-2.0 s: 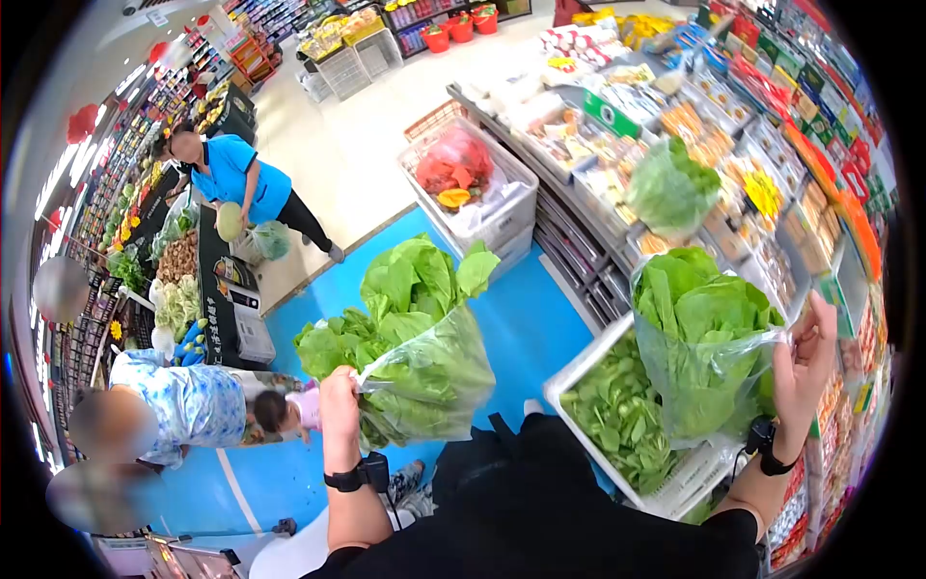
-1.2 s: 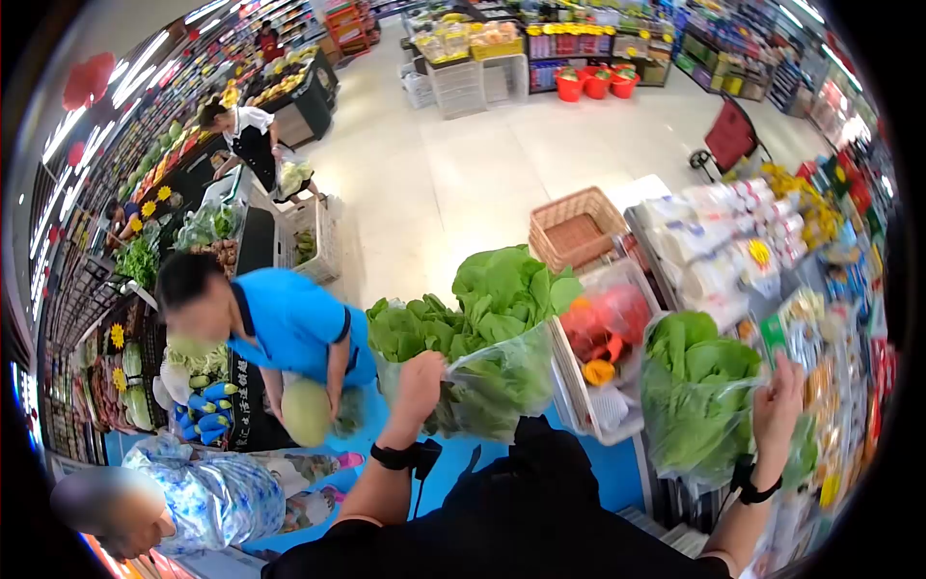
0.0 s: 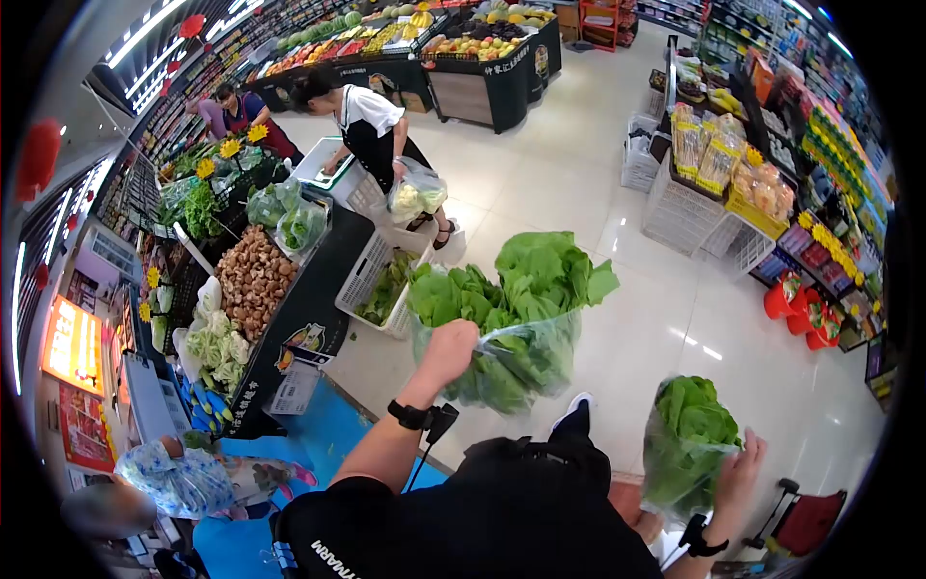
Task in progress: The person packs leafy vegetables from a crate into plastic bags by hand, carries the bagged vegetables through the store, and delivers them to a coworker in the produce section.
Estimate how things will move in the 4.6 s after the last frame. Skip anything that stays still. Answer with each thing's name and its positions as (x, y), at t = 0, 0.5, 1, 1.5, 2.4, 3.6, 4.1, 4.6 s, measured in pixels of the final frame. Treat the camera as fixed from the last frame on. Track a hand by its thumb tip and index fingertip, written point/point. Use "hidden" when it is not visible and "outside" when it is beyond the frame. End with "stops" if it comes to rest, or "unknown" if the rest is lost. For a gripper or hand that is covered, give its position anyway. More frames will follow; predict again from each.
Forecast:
large plastic bag of leafy greens: (506, 321) (545, 165) (506, 76) (457, 48) (351, 59) (297, 95) stops
smaller plastic bag of leafy greens: (687, 446) (688, 186) (600, 76) (513, 29) (385, 30) (292, 70) (288, 83) (293, 107)
left hand: (470, 329)/(468, 339) (517, 153)/(521, 162) (487, 70)/(490, 75) (439, 42)/(441, 45) (344, 51)/(348, 53) (296, 76)/(299, 76) (301, 80)/(305, 79) (302, 81)/(305, 81)
right hand: (738, 455)/(751, 426) (721, 173)/(714, 149) (619, 54)/(611, 41) (525, 18)/(517, 11) (392, 23)/(384, 20) (293, 63)/(288, 62) (287, 73)/(282, 74) (286, 101)/(281, 103)

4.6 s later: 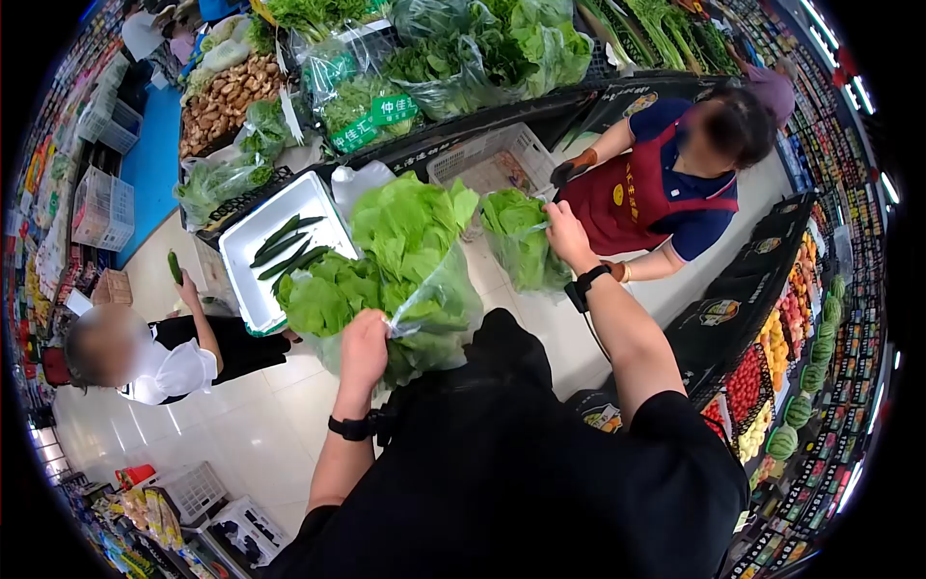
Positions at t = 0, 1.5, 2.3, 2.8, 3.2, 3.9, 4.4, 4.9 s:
large plastic bag of leafy greens: (391, 278) (425, 233) (440, 202) (479, 182) (478, 178) (469, 182) stops
smaller plastic bag of leafy greens: (524, 237) (453, 158) (453, 158) (453, 158) hidden hidden hidden hidden
left hand: (378, 319)/(383, 330) (433, 244)/(434, 250) (462, 193)/(464, 201) (493, 186)/(491, 187) (506, 185)/(504, 187) (456, 262)/(454, 267) (401, 371)/(402, 369) (387, 515)/(389, 513)
right hand: (553, 222)/(548, 206) (489, 239)/(490, 240) (528, 295)/(528, 295) (539, 295)/(539, 296) (543, 290)/(543, 291) (542, 282)/(542, 282) (494, 269)/(496, 269) (296, 445)/(302, 441)

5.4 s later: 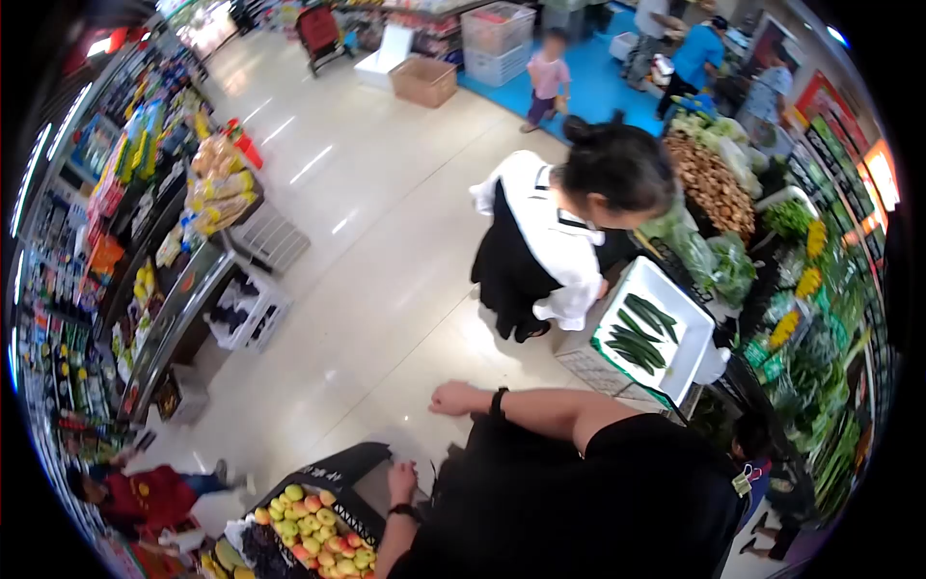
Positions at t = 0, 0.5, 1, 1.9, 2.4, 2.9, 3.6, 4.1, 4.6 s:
left hand: (409, 456)/(411, 458) (324, 384)/(331, 394) (283, 290)/(281, 302) (352, 254)/(349, 256) (344, 216)/(338, 222) (337, 162)/(333, 163) (373, 101)/(369, 107) (427, 87)/(430, 90) (536, 13)/(540, 12)
right hand: (431, 403)/(443, 401) (428, 322)/(430, 319) (399, 292)/(404, 308) (385, 248)/(395, 262) (412, 193)/(422, 207) (410, 207)/(418, 220) (474, 99)/(478, 109) (497, 125)/(495, 135) (495, 121)/(487, 128)

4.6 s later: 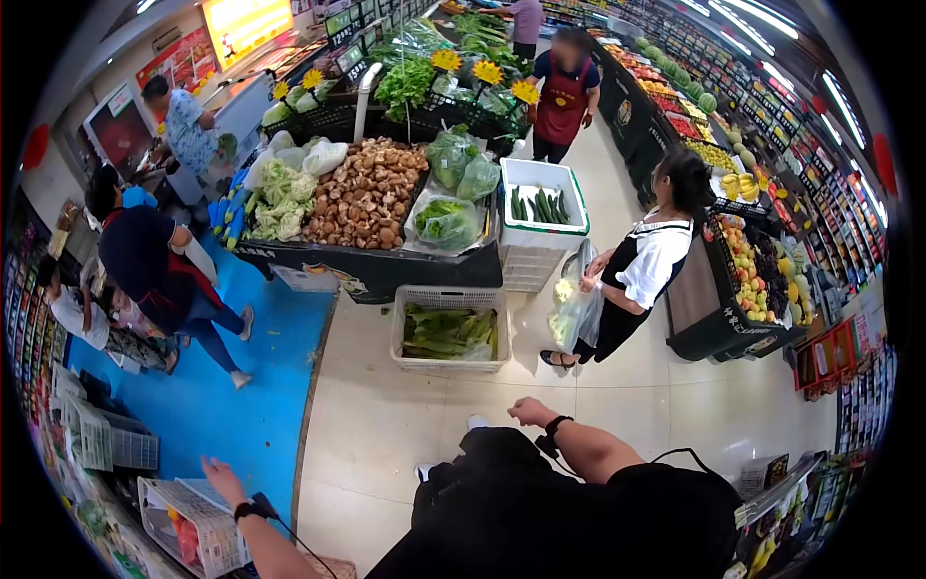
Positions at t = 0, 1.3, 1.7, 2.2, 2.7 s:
left hand: (213, 454)/(202, 449) (280, 432)/(277, 428) (399, 502)/(398, 508) (362, 462)/(356, 464) (374, 483)/(368, 485)
right hand: (508, 407)/(513, 413) (490, 390)/(494, 387) (486, 391)/(490, 395) (433, 382)/(437, 383) (504, 412)/(509, 414)

